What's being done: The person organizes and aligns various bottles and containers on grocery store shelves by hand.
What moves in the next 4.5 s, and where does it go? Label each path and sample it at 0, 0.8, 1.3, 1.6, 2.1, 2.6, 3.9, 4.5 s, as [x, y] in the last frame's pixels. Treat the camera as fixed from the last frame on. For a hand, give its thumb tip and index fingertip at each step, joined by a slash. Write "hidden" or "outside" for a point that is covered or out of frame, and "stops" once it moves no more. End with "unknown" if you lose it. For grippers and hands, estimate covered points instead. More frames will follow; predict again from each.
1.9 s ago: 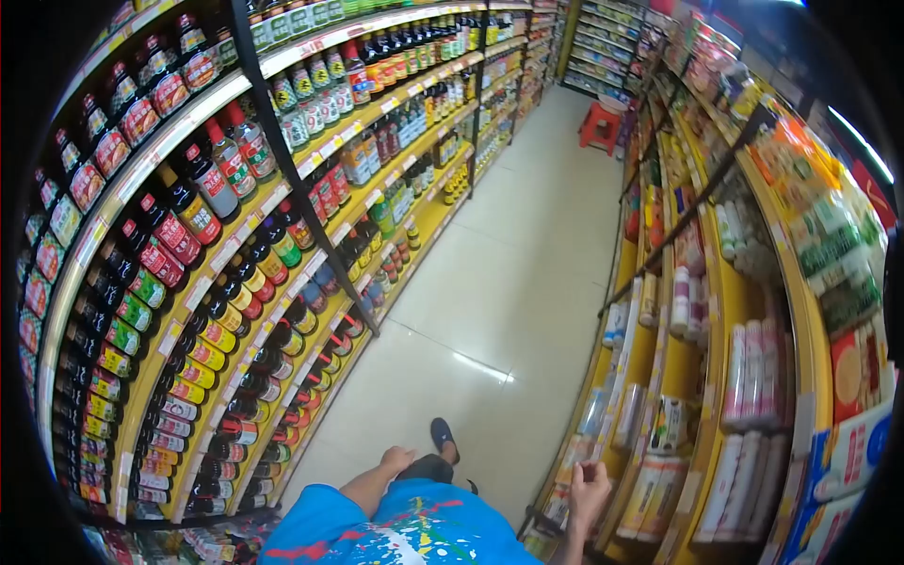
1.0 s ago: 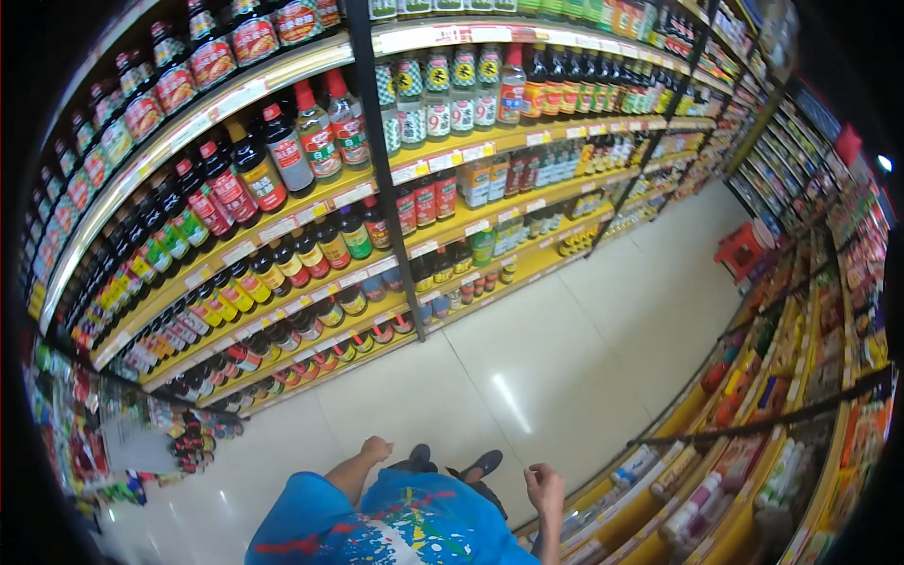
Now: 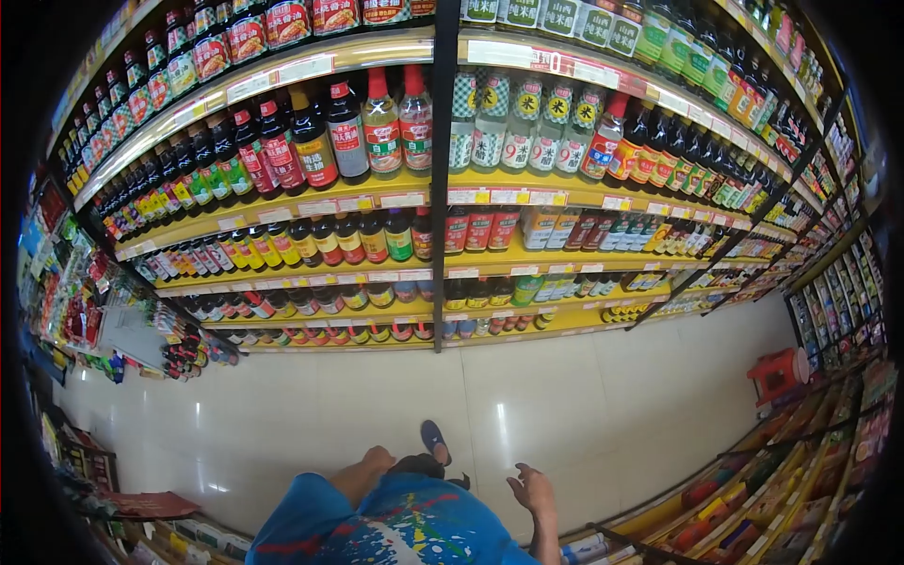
left hand: [395, 459]/[384, 464] [387, 417]/[385, 424] [415, 448]/[420, 454] [447, 426]/[453, 433] [436, 448]/[442, 454] [428, 430]/[435, 437] stops
right hand: [511, 479]/[520, 465] [509, 358]/[513, 343] [514, 260]/[522, 239] [501, 244]/[509, 221] [495, 241]/[500, 224] [496, 244]/[503, 223] [502, 253]/[505, 236] [510, 252]/[511, 246]

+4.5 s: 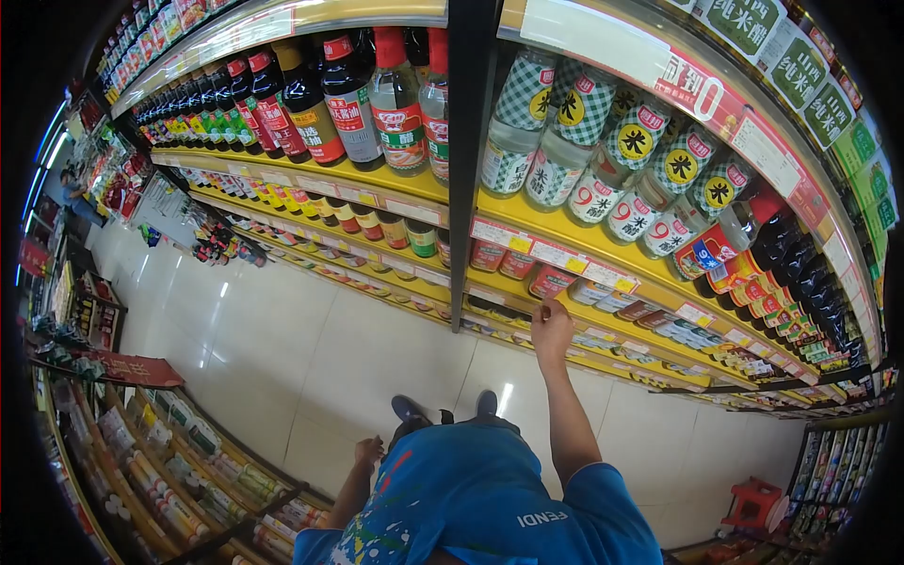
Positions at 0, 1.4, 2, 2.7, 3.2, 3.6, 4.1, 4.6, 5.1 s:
right hand: [540, 309]/[545, 302] [521, 240]/[540, 227] [529, 240]/[540, 230] [525, 240]/[544, 227] [526, 249]/[540, 242] [502, 259]/[516, 253] [492, 228]/[502, 214] stops

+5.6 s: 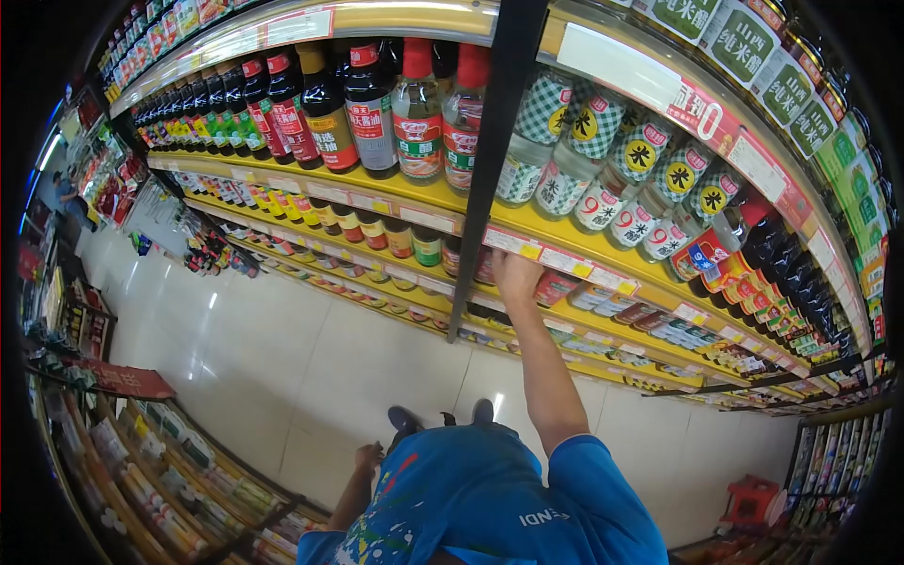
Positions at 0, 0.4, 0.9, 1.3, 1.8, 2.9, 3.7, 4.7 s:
left hand: [378, 443]/[382, 450] [380, 444]/[384, 451] [381, 441]/[386, 448] [383, 445]/[386, 453] [382, 442]/[383, 449] [519, 308]/[481, 276] [519, 287]/[481, 264] [520, 285]/[475, 261]
right hand: [499, 243]/[512, 229] [517, 294]/[531, 289] [540, 304]/[558, 287] [533, 296]/[556, 283] [529, 288]/[559, 278] [534, 291]/[557, 278] [536, 292]/[550, 281] [539, 294]/[558, 275]

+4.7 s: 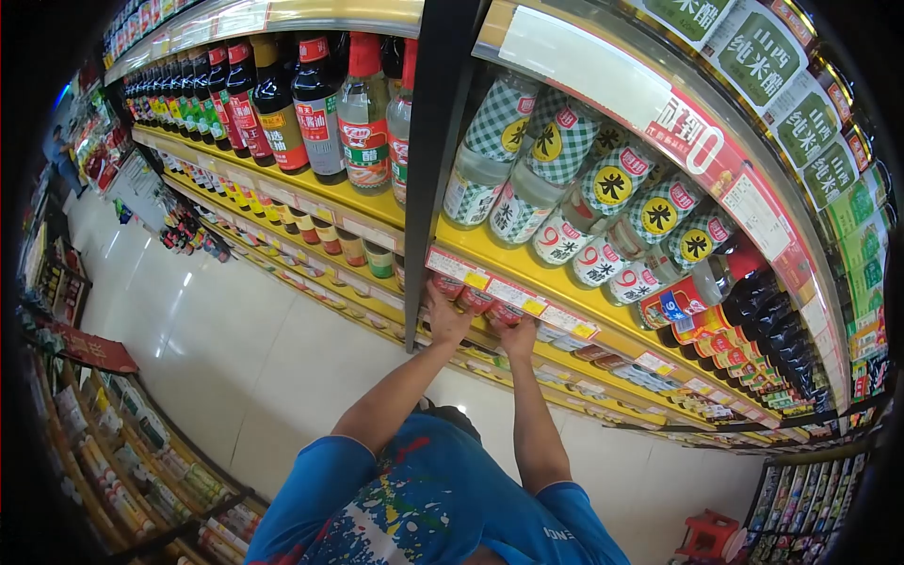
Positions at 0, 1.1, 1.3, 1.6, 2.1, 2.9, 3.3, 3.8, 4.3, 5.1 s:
left hand: [473, 310]/[427, 280] [494, 308]/[454, 283] [491, 310]/[448, 282] [491, 300]/[448, 279] [493, 304]/[449, 278] [477, 321]/[465, 308] [398, 288]/[393, 282] [403, 285]/[391, 281] [404, 284]/[397, 273] [406, 261]/[399, 248]

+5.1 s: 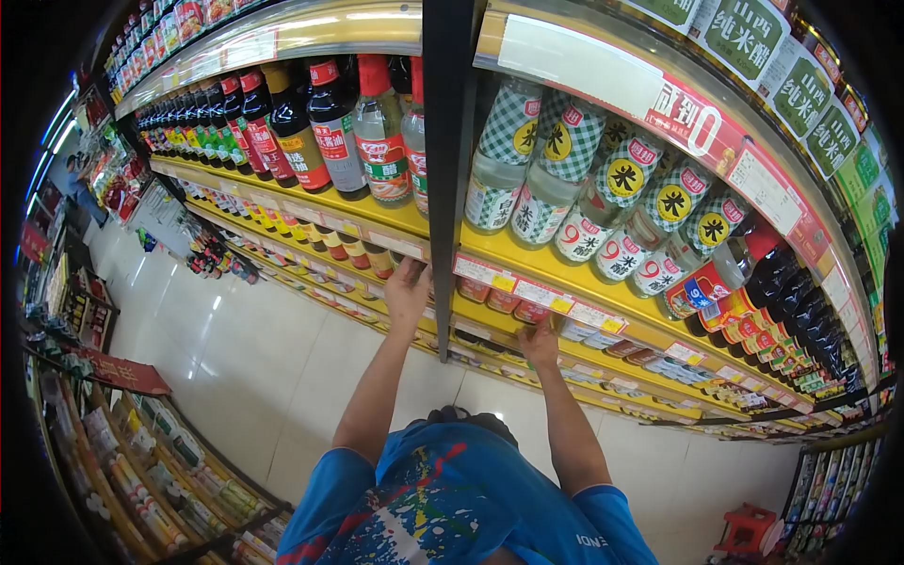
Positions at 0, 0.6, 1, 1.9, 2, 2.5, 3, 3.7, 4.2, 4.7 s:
dark bottle with green label: [407, 268] [409, 265] [410, 265] [394, 260] [388, 260] [389, 259] [386, 261] [386, 260] [387, 260] [393, 258]
left hand: [433, 269]/[426, 257] [435, 255]/[437, 246] [432, 250]/[431, 244] [433, 253]/[431, 232] [431, 249]/[431, 228] [434, 263]/[437, 237] [430, 257]/[435, 235] stops

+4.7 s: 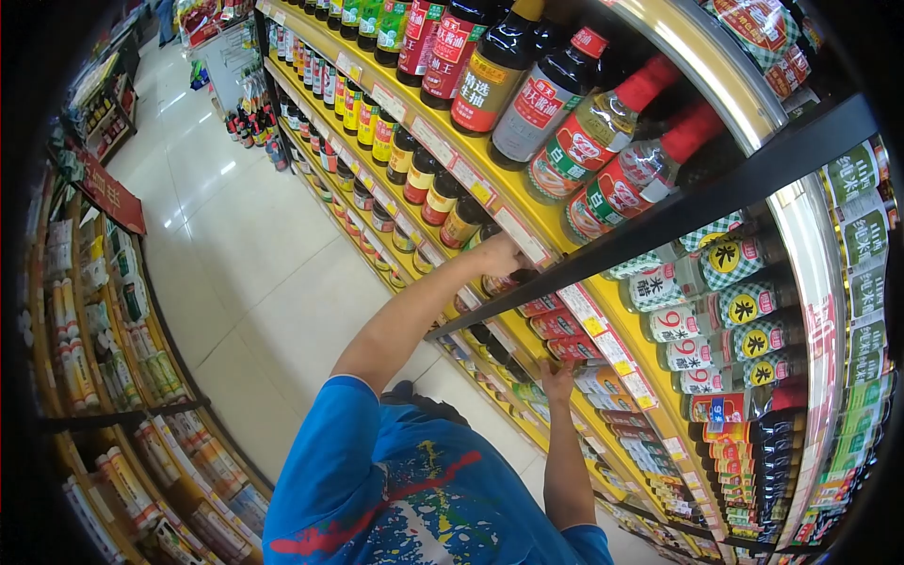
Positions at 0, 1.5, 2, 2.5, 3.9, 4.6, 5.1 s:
left hand: [529, 259]/[544, 247] [526, 265]/[526, 257] [502, 256]/[509, 251] [486, 328]/[486, 313] [343, 510]/[341, 504] [350, 496]/[347, 489] [343, 498]/[340, 492]

